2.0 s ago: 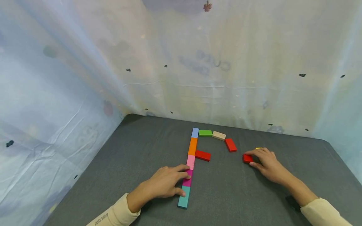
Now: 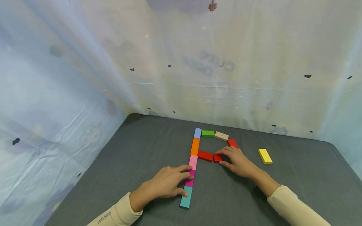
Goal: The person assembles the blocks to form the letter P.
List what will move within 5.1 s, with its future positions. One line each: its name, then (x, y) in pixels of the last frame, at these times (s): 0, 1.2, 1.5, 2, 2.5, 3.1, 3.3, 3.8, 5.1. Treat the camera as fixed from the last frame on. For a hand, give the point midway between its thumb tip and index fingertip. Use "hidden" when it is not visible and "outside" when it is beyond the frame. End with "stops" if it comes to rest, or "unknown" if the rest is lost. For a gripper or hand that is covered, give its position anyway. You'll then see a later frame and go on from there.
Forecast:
right hand: (215, 159) (260, 157) (262, 158) stops

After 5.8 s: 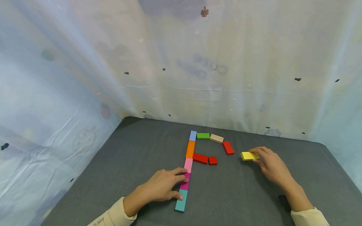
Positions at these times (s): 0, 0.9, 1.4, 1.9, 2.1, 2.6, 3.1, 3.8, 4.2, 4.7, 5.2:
yellow rectangular block: (250, 156) (237, 154) (228, 154) (226, 156) stops
right hand: (250, 157) (237, 155) (228, 155) (225, 157) (224, 158) (224, 160) (224, 161) (224, 160) (223, 160) (224, 160) (226, 157)

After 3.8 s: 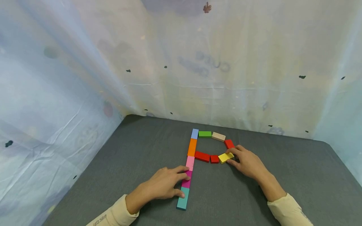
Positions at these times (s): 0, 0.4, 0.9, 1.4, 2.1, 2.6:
right hand: (226, 159) (225, 159) (226, 158) (228, 156) (229, 155) (234, 153)

